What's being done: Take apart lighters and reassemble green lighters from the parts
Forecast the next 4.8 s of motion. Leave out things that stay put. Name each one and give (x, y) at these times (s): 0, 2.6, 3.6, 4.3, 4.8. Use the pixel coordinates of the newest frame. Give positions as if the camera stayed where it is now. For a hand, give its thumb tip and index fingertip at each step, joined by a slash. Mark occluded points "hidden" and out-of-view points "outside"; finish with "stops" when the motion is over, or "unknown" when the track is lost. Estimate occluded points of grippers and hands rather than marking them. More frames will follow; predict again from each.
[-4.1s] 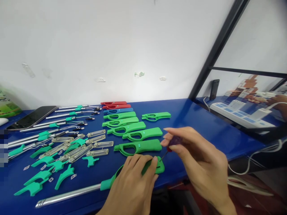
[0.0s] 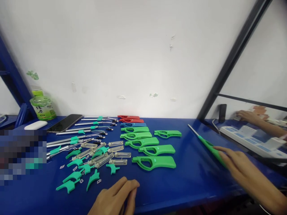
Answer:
assembled green lighter: (211, 148) (201, 147) stops
green lighter shell base half: (168, 135) (168, 135) (153, 184) (152, 188) (151, 190)
green lighter shell cover half: (169, 132) hidden (175, 141) stops
metal lighter barrel with teal collar and wires: (55, 151) (55, 151) (32, 166) hidden hidden

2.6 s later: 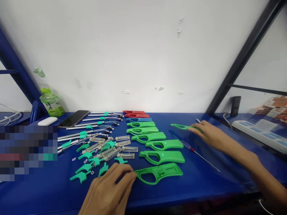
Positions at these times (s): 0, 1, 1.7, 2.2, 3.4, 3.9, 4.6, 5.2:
green lighter shell base half: (160, 173) (160, 178) (160, 181) (159, 183) (161, 184) stops
metal lighter barrel with teal collar and wires: (66, 145) (46, 158) hidden hidden (126, 186) stops
left hand: (128, 177)/(136, 177) (41, 154)/(49, 153) unknown

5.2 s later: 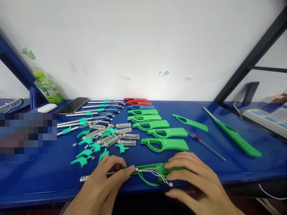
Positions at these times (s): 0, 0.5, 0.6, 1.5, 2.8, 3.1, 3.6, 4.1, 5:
metal lighter barrel with teal collar and wires: (126, 171) (126, 171) (127, 172) (114, 173) (114, 173) (114, 173) (111, 173) (105, 177) (108, 176)
teal plastic trigger: (122, 148) (122, 148) (122, 148) (121, 148) (157, 175) (156, 175) (157, 174) stops
left hand: (119, 174)/(136, 167) (123, 175)/(135, 166) (123, 174)/(133, 163) (124, 148)/(123, 144) (145, 182)/(157, 171) (140, 178)/(159, 170) (140, 174)/(159, 168) (141, 170)/(152, 171) (147, 167)/(153, 170)
right hand: (168, 192)/(171, 183) (167, 173)/(168, 174) (168, 174)/(168, 175) (168, 174)/(168, 174) (168, 174)/(168, 174) (168, 174)/(168, 173) (167, 173)/(169, 174) (168, 171)/(171, 176) (167, 171)/(169, 175)

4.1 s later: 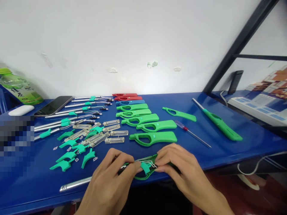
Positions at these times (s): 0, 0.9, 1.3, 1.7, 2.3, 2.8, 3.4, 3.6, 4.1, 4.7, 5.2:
metal lighter barrel with teal collar and wires: (88, 180) (90, 179) (91, 176) (91, 176) (98, 169) (98, 167) (98, 167) (100, 167) (103, 168) (106, 167) (107, 167)
left hand: (129, 167)/(140, 167) (135, 164)/(141, 166) (134, 162)/(140, 168) (133, 164)/(143, 164) (125, 165)/(143, 163) (123, 165)/(143, 163) (124, 166)/(143, 163) (129, 169)/(145, 162) (137, 175)/(145, 166) (135, 182)/(143, 174) (138, 179)/(145, 176)
right hand: (156, 165)/(159, 169) (155, 165)/(156, 169) (157, 162)/(157, 166) (155, 166)/(157, 170) (155, 170)/(158, 173) (156, 171)/(158, 172) (156, 171)/(158, 172) (157, 173)/(158, 172) (158, 171)/(160, 171) (160, 175)/(162, 177) (159, 172)/(161, 175)

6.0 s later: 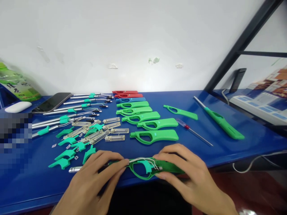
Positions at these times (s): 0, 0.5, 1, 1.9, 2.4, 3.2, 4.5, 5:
metal lighter barrel with teal collar and wires: (112, 163) (110, 165) (113, 165) (115, 167) (116, 165) (112, 169) stops
clear plastic fuel tank: (115, 138) (115, 138) (115, 138) (115, 138) (115, 138) (113, 139) (146, 117) (143, 122)
small metal valve lever: (95, 157) (95, 157) (95, 157) (95, 157) (95, 157) hidden hidden (119, 119)
left hand: (121, 167)/(129, 160) (126, 162)/(132, 163) (125, 163)/(140, 155) (125, 164)/(141, 159) (124, 169)/(139, 161) (93, 152)/(96, 154) (118, 128)/(126, 128) (119, 117)/(121, 119)
right hand: (159, 170)/(155, 160) (158, 170)/(150, 157) (158, 171)/(144, 159) (157, 170)/(152, 163) (158, 168)/(154, 161) (115, 145)/(119, 139) (140, 115)/(141, 118) (133, 128)/(135, 126)

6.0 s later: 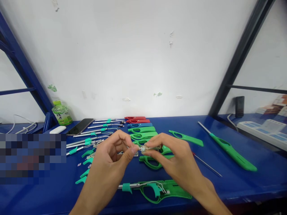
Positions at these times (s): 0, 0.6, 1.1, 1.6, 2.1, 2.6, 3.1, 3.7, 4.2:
metal lighter barrel with teal collar and wires: (126, 188) (126, 188) (126, 188) (126, 188) (130, 183) (129, 185) (128, 184) (129, 184) (118, 182)
clear plastic fuel tank: (150, 148) (142, 152) (140, 151) (147, 146) (176, 184) (170, 187) (171, 187) (170, 180) (172, 168)
small metal valve lever: (138, 148) (137, 153) (134, 153) (142, 147) (173, 188) (168, 194) (169, 194) (167, 186) (167, 172)
left hand: (140, 142)/(131, 151) (135, 146)/(118, 160) (134, 146)/(116, 159) (142, 143)/(131, 150) (144, 182)/(153, 177) (143, 186)/(150, 182) (143, 185)/(149, 184) (143, 184)/(150, 177) (149, 174)/(158, 171)
right hand: (144, 151)/(147, 151) (147, 147)/(144, 156) (145, 148)/(140, 153) (153, 145)/(143, 144) (172, 181)/(163, 177) (166, 176)/(163, 181) (166, 173)/(162, 179) (164, 172)/(159, 174) (172, 175)/(167, 166)

